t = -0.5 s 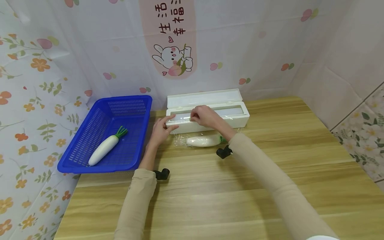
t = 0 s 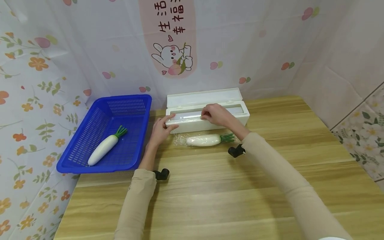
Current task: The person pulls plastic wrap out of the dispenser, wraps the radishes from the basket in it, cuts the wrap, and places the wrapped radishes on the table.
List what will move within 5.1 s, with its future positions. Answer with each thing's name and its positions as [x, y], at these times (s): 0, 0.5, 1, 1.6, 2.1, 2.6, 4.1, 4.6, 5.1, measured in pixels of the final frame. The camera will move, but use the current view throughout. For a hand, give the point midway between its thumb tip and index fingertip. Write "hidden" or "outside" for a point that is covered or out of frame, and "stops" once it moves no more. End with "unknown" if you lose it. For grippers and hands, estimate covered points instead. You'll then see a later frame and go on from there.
small green slide cutter: [203, 118] [206, 117] [211, 116] [228, 114] [242, 113] [243, 113] stops
left hand: [178, 120] [178, 120] [178, 120] [178, 119] [179, 119] [178, 120] [178, 119] [180, 126] [181, 130]
right hand: [203, 118] [207, 118] [214, 117] [230, 115] [243, 114] [244, 113] [244, 113] [241, 116] [242, 116]

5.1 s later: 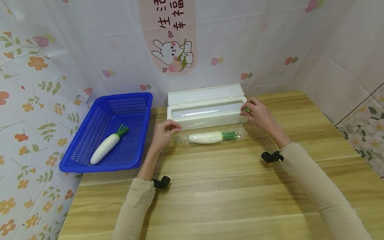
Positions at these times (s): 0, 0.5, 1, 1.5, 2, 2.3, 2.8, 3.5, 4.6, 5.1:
white radish with green leaves: [209, 137] [209, 137] [210, 138] [210, 138] [209, 137] [208, 137] [209, 136] [209, 137] [208, 131] [210, 129]
left hand: [182, 128] [182, 132] [182, 137] [186, 146] [188, 151] [186, 148] [187, 144] [189, 144] [185, 139] [186, 134]
right hand: [244, 113] [246, 115] [246, 121] [248, 129] [245, 132] [243, 133] [242, 129] [241, 132] [243, 123] [246, 119]

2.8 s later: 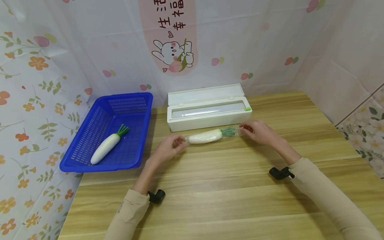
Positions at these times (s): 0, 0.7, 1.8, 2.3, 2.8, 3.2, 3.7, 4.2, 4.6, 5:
white radish with green leaves: [209, 136] [209, 137] [208, 131] [210, 129] [214, 128] [212, 129] [211, 128] [210, 125] stops
left hand: [187, 144] [189, 144] [185, 139] [186, 134] [187, 136] [185, 136] [185, 135] [190, 132] [200, 133] [203, 135]
right hand: [242, 129] [241, 132] [243, 123] [246, 119] [250, 121] [248, 123] [247, 119] [245, 112] [240, 109] [240, 104]

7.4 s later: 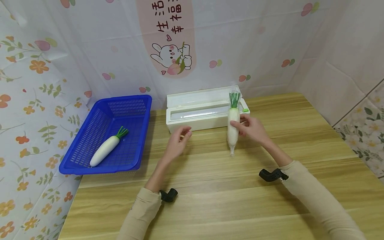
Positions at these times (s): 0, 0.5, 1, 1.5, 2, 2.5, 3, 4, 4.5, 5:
white radish with green leaves: [233, 123] [247, 119] [259, 115] [277, 111] [296, 111] [302, 112] [303, 113] [306, 117] stops
left hand: [193, 130] [180, 126] [174, 122] [175, 121] stops
right hand: [236, 122] [248, 118] [261, 112] [279, 109] [300, 113] [308, 118] [307, 111] [261, 105] [242, 111] [242, 112]

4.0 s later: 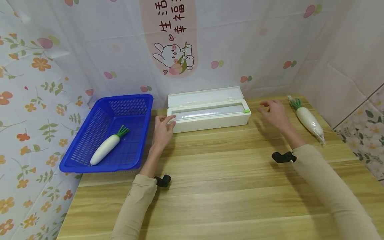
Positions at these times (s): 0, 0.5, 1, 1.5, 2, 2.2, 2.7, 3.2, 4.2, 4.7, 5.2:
clear plastic wrap sheet: [209, 116] [209, 116] [209, 116] [209, 116] [208, 113] [208, 112] [208, 109] [208, 106] [208, 97] [209, 91] [209, 87]
left hand: [177, 119] [178, 120] [178, 120] [178, 119] [176, 114] [175, 111] [173, 107] [172, 101] [166, 81] [162, 70] [160, 62]
right hand: [263, 106] [243, 112] [243, 112] [243, 111] [243, 107] [244, 105] [245, 100] [246, 92] [252, 71] [256, 57] [260, 48]

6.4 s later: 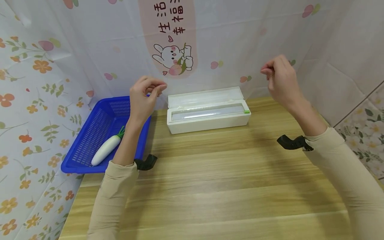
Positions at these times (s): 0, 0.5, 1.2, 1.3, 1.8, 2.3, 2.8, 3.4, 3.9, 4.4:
clear plastic wrap sheet: [211, 95] [212, 108] [212, 125] [212, 130] [212, 137] [213, 141] stops
left hand: [167, 85] [167, 104] [170, 138] [171, 142] [178, 161] [183, 170] [187, 170] [186, 168] [186, 166] [182, 155]
right hand: [267, 68] [270, 92] [260, 128] [258, 132] [249, 154] [253, 161] [250, 159] stops

